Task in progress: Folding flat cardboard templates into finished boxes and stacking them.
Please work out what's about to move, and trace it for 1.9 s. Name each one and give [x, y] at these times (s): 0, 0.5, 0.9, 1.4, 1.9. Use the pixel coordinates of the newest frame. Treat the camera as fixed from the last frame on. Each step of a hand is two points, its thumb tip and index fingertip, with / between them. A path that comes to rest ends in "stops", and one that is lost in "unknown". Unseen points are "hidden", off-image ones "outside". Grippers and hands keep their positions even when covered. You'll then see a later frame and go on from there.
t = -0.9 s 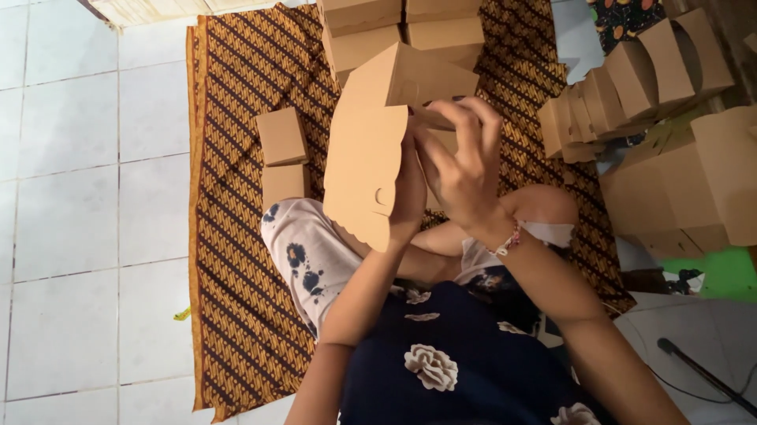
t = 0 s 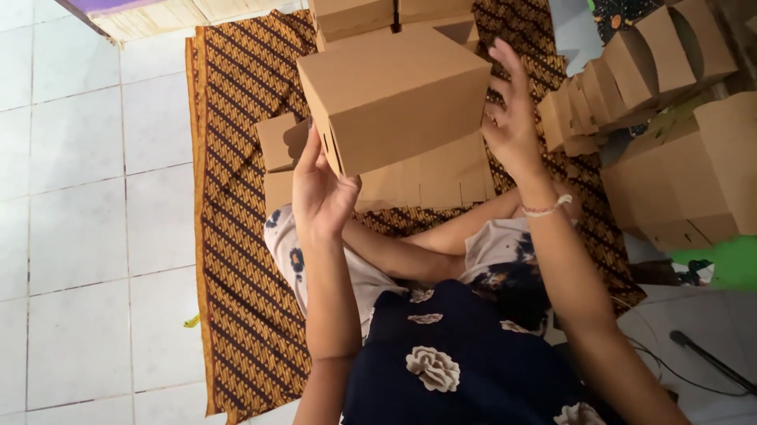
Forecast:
partly folded brown cardboard box: [394, 100] [371, 106] [394, 103] stops
left hand: [310, 132]/[324, 120] [303, 137]/[312, 133] [368, 163]/[381, 137] [380, 140]/[388, 130] [356, 133]/[377, 128]
right hand: [461, 114]/[500, 45] [447, 64]/[453, 58] [424, 42]/[427, 31] [424, 57]/[429, 50] [425, 75]/[418, 50]

